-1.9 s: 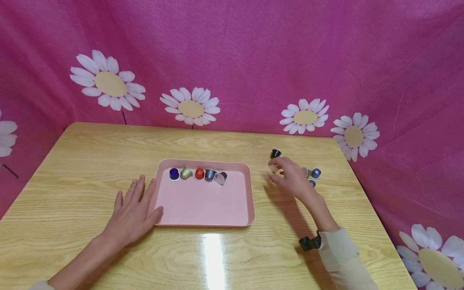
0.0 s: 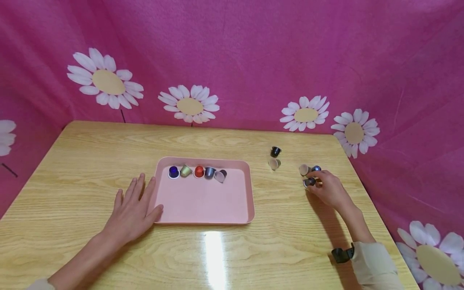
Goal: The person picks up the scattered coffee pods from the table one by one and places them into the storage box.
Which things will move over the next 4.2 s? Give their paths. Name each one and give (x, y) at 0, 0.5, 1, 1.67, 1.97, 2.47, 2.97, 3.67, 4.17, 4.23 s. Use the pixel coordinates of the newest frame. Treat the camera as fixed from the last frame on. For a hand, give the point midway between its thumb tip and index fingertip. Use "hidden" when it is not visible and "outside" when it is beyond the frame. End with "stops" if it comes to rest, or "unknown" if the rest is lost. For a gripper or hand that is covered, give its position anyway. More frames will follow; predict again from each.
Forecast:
gray coffee pod: (310, 182) (309, 183) (309, 184) (301, 177) (296, 174) (285, 170) (265, 167) (249, 167) (240, 170) (239, 170)
right hand: (307, 181) (307, 181) (307, 181) (299, 176) (295, 173) (283, 169) (265, 168) (249, 168) (240, 169) (240, 170)

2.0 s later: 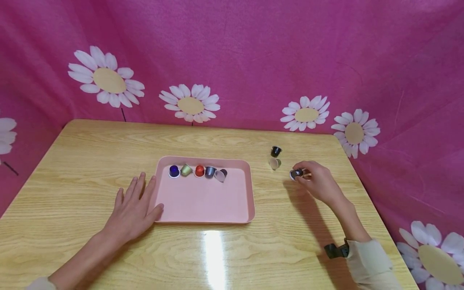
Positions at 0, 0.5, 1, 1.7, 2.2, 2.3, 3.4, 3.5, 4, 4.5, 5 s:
gray coffee pod: (297, 174) (285, 169) (266, 167) (250, 167) (241, 169) (240, 169) (234, 171) stops
right hand: (295, 173) (283, 169) (266, 167) (249, 167) (241, 169) (240, 169) (234, 173) stops

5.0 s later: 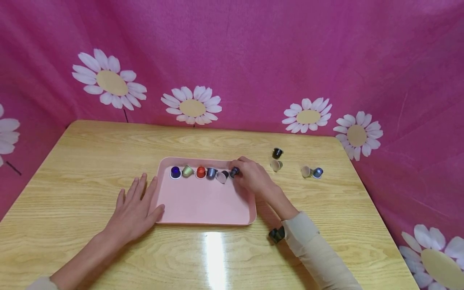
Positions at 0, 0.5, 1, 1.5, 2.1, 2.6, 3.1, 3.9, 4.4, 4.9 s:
olive green coffee pod with silver lid: (276, 165) (276, 165) (276, 165) (276, 165) (276, 165) (275, 165) (270, 161) (236, 161) (218, 164) (203, 173)
right hand: (236, 172) (247, 162) (264, 162) (272, 163) (274, 165) (275, 165) (268, 162) (237, 162) (220, 166) (204, 175)

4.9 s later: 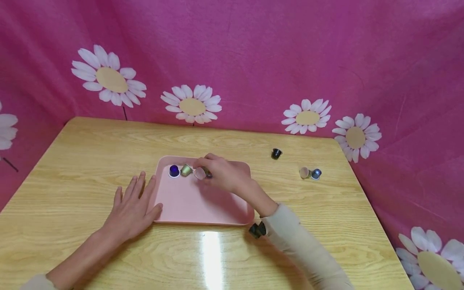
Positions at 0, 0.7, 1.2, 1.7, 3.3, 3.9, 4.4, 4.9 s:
olive green coffee pod with silver lid: (202, 172) (193, 178) (190, 182) stops
right hand: (202, 174) (195, 178) (193, 182) (191, 183) (239, 158) (265, 151) (273, 150) (276, 153)

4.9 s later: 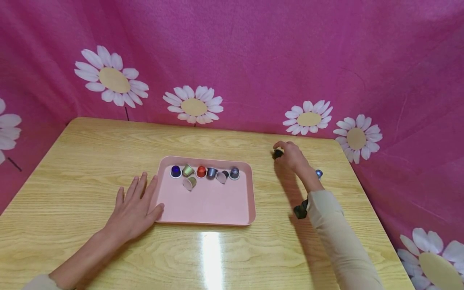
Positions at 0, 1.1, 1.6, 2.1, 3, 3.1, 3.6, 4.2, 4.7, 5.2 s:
black coffee pod: (278, 154) (276, 154) (270, 151) (257, 151) (232, 163) (230, 164) (216, 177) (208, 181) (207, 183) (205, 185)
right hand: (277, 153) (275, 153) (267, 152) (257, 152) (234, 164) (231, 166) (217, 177) (209, 180) (208, 182) (208, 184)

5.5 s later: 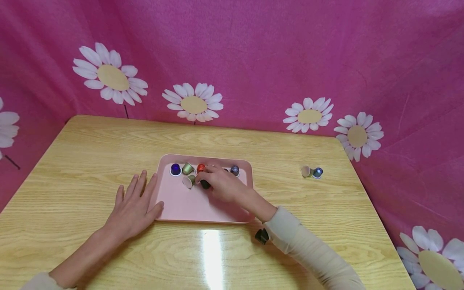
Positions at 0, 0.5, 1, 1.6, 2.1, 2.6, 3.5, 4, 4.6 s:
right hand: (207, 183) (207, 182) (209, 181) (224, 171) (251, 160) (285, 165) (303, 166) (303, 168) (302, 170)

